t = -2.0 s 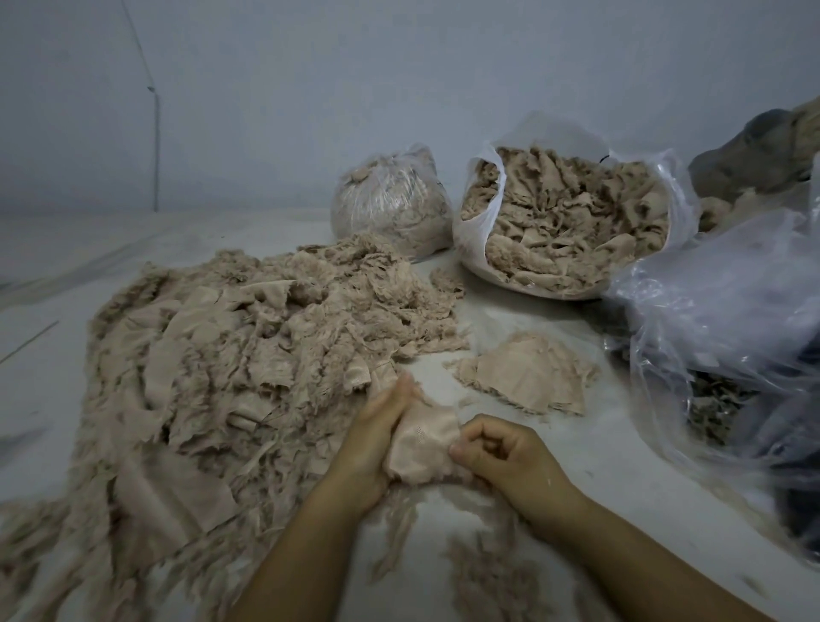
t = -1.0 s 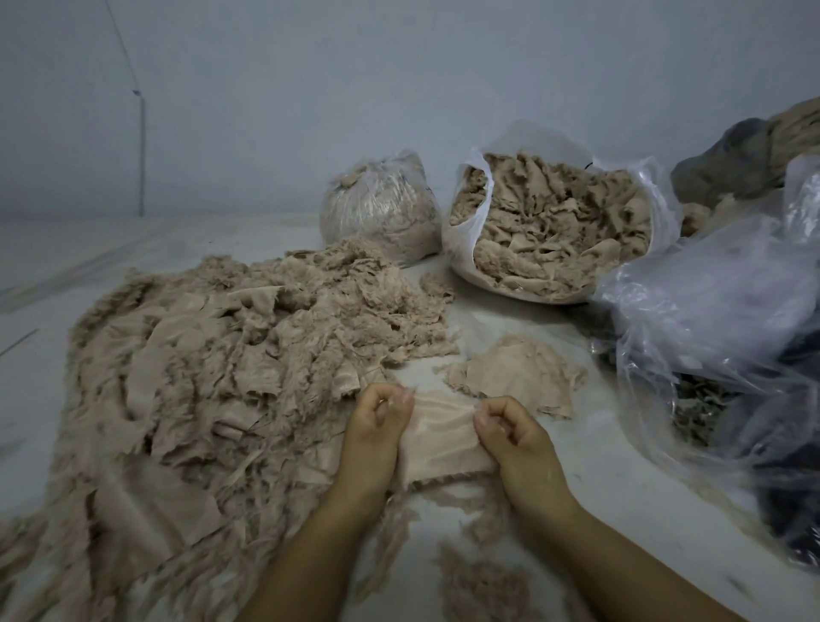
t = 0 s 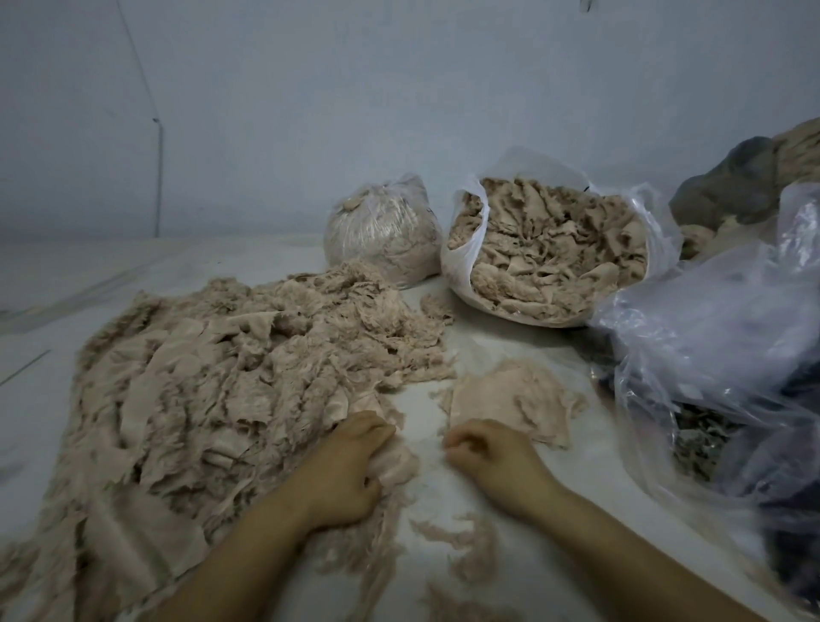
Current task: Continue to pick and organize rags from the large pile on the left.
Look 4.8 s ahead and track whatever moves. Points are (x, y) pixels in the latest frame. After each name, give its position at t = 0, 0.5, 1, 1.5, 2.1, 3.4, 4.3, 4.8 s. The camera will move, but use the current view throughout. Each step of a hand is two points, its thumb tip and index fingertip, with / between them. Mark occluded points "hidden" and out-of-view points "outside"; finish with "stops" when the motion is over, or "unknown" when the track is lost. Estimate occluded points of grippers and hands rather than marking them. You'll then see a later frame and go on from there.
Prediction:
beige rag: (392, 458) (403, 433) (429, 451) (403, 454) (406, 471) (529, 393) stops
beige rag: hidden hidden hidden hidden hidden hidden (417, 440) (457, 397)
beige rag: hidden hidden hidden hidden hidden (326, 476) (420, 490) (437, 454)
left hand: (382, 466)/(397, 416) (380, 442)/(394, 420) (406, 394)/(422, 411) (370, 397)/(377, 411) (377, 396)/(387, 414) (312, 380)/(298, 404) (407, 441)/(412, 417) (355, 411)/(350, 418)
right hand: (443, 452)/(440, 447) (424, 434)/(423, 441) (433, 452)/(444, 454) (424, 413)/(434, 438) (412, 420)/(430, 439) (425, 438)/(417, 431) (418, 415)/(430, 419) (491, 370)/(493, 386)

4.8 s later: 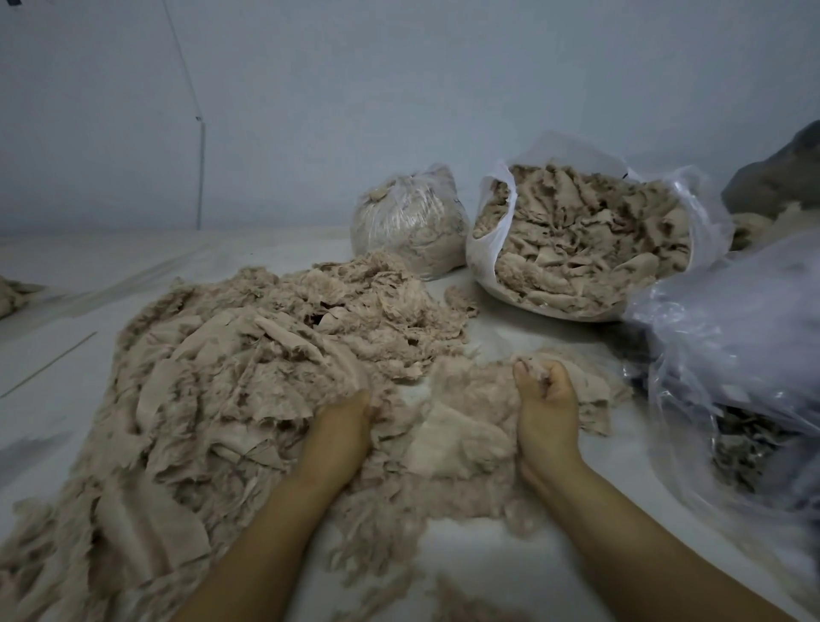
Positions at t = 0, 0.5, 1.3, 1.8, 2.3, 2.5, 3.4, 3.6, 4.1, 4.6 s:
beige rag: (477, 389) (438, 382) (430, 399) (433, 409) (441, 424) (425, 428) (355, 404) (382, 401) (434, 392) (455, 385)
beige rag: (451, 444) (429, 463) (401, 484) (401, 482) (390, 491) stops
left hand: (373, 399)/(368, 406) (420, 396)/(439, 384) (408, 379)/(426, 394) (390, 371)/(400, 405) (448, 401)/(442, 385) (414, 380)/(427, 396) (324, 367)/(342, 369) (373, 348)/(391, 350) (407, 348)/(424, 361) (415, 348)/(420, 374)
right hand: (512, 361)/(515, 378) (467, 374)/(464, 365) (450, 390)/(442, 392) (461, 387)/(454, 375) (429, 400)/(440, 418) (431, 390)/(436, 401) (481, 356)/(470, 363) (442, 374)/(420, 401) (464, 356)/(458, 366) (494, 346)/(493, 361)

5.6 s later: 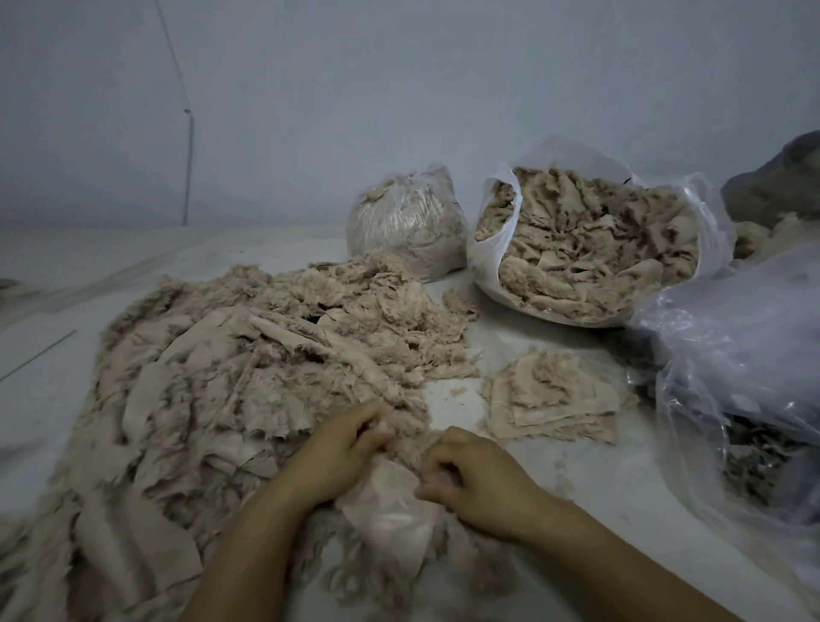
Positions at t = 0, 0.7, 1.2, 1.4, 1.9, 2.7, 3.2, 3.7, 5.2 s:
beige rag: (391, 510) (420, 453) (430, 478) (437, 480) (463, 455) (456, 407) (447, 399) (545, 375) (545, 375)
left hand: (389, 428)/(387, 443) (368, 386)/(377, 384) (366, 376)/(374, 383) (430, 411)/(428, 427) (355, 371)/(372, 395) (442, 388)/(474, 422) (406, 378)/(414, 403) (416, 419)/(434, 407) (415, 413)/(416, 393)
right hand: (408, 485)/(421, 478) (434, 414)/(440, 428) (427, 422)/(433, 429) (435, 414)/(435, 409) (457, 389)/(458, 405) (480, 370)/(463, 382) (488, 363)/(482, 373) (451, 409)/(456, 374) (454, 409)/(451, 414)

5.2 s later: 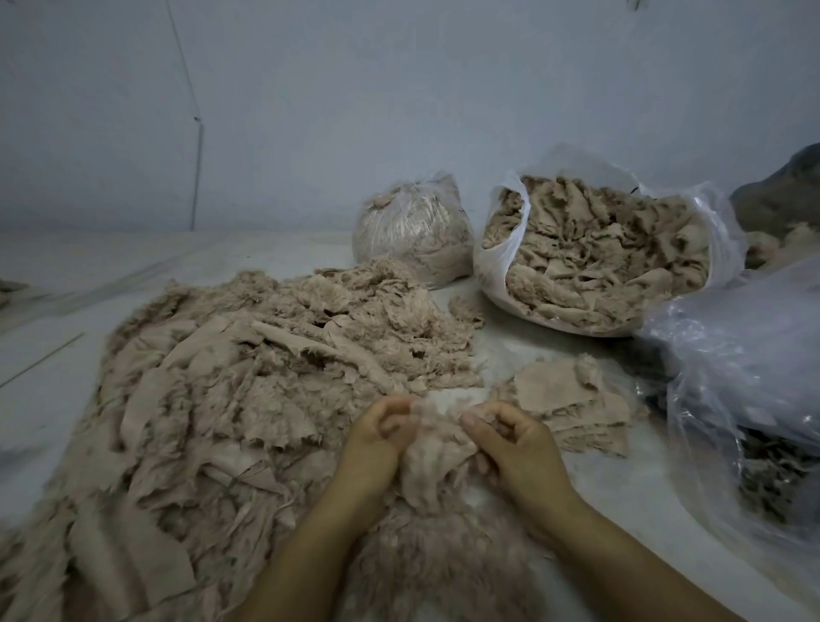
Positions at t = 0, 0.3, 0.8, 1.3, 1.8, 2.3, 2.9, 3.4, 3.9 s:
beige rag: (436, 459) (449, 482) (394, 450) (376, 452) (406, 471) (414, 464) (442, 474) (535, 391) (535, 391)
left hand: (421, 422)/(423, 402) (461, 440)/(442, 398) (416, 403)/(422, 404) (399, 381)/(396, 376) (431, 408)/(438, 419) (435, 417)/(431, 424) (446, 416)/(446, 427) (387, 395)/(393, 396) (424, 416)/(429, 428)
right hand: (461, 418)/(459, 424) (462, 412)/(461, 423) (481, 399)/(485, 424) (462, 427)/(474, 445) (460, 402)/(465, 425) (455, 413)/(463, 433) (454, 408)/(465, 425) (587, 362)/(609, 353) (446, 416)/(448, 389)

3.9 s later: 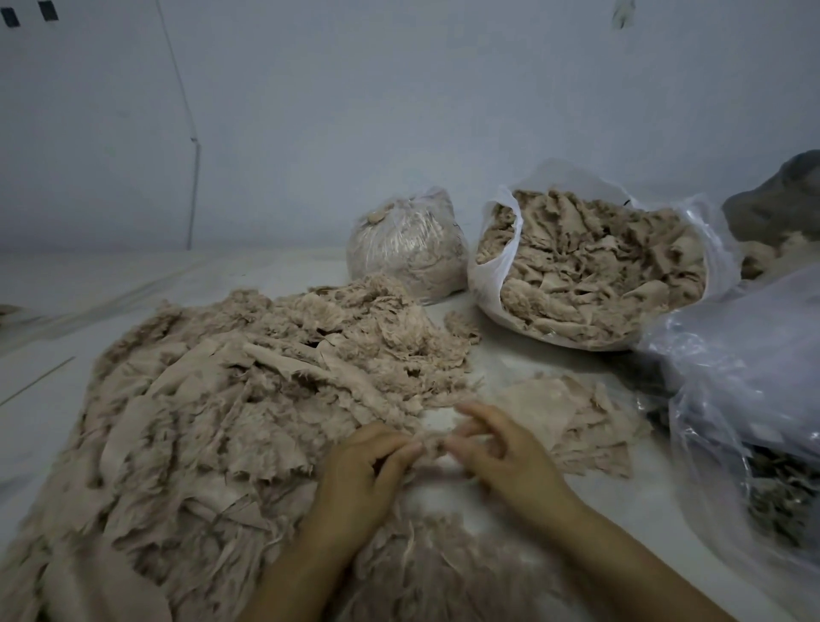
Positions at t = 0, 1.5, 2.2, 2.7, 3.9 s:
beige rag: (432, 449) (443, 479) (398, 460) (433, 474) (446, 469)
left hand: (418, 442)/(424, 454) (468, 470)/(450, 420) (412, 439)/(434, 436) (433, 441)/(453, 443) (411, 416)/(429, 416)
right hand: (440, 441)/(443, 412) (443, 436)/(440, 467) (434, 455)/(428, 433) (443, 442)/(454, 451) (470, 413)/(458, 436)

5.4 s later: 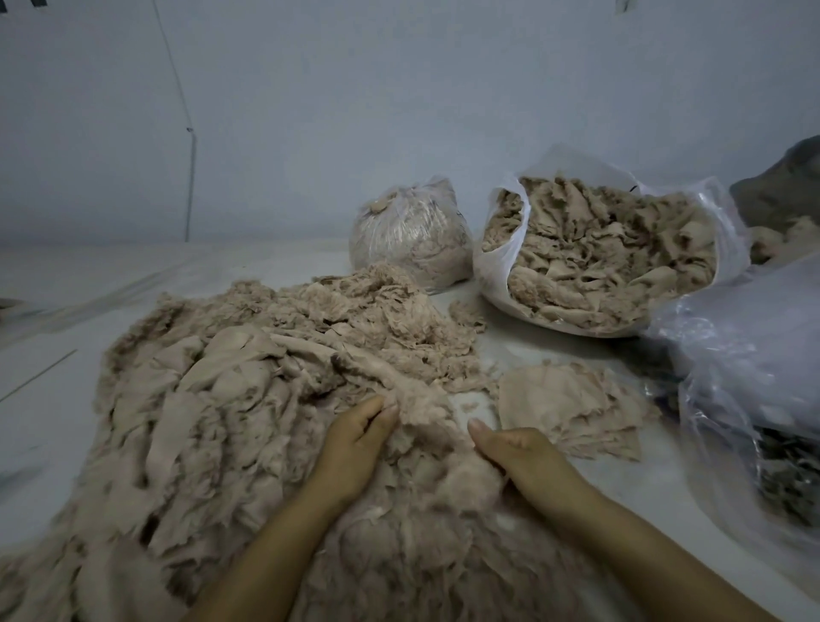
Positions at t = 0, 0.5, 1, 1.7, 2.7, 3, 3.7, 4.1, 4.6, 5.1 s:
frayed beige rag: hidden hidden hidden hidden (400, 461) (408, 448) (454, 444) (433, 448) (448, 427) (452, 466)
left hand: (393, 406)/(390, 434) (399, 436)/(406, 421) (346, 498)/(358, 453) (320, 503)/(328, 479) (361, 445)/(371, 407) (360, 445)/(378, 435) (470, 476)/(451, 390) (396, 432)/(421, 408) (398, 408)/(406, 387) (445, 450)/(456, 447)
right hand: (464, 421)/(489, 474) (429, 520)/(416, 469) (449, 494)/(445, 499) (359, 509)/(363, 482) (431, 437)/(437, 455) (460, 417)/(458, 427) (477, 404)/(472, 416) (458, 409)/(435, 452) (462, 437)/(471, 436) (470, 447)/(476, 460)

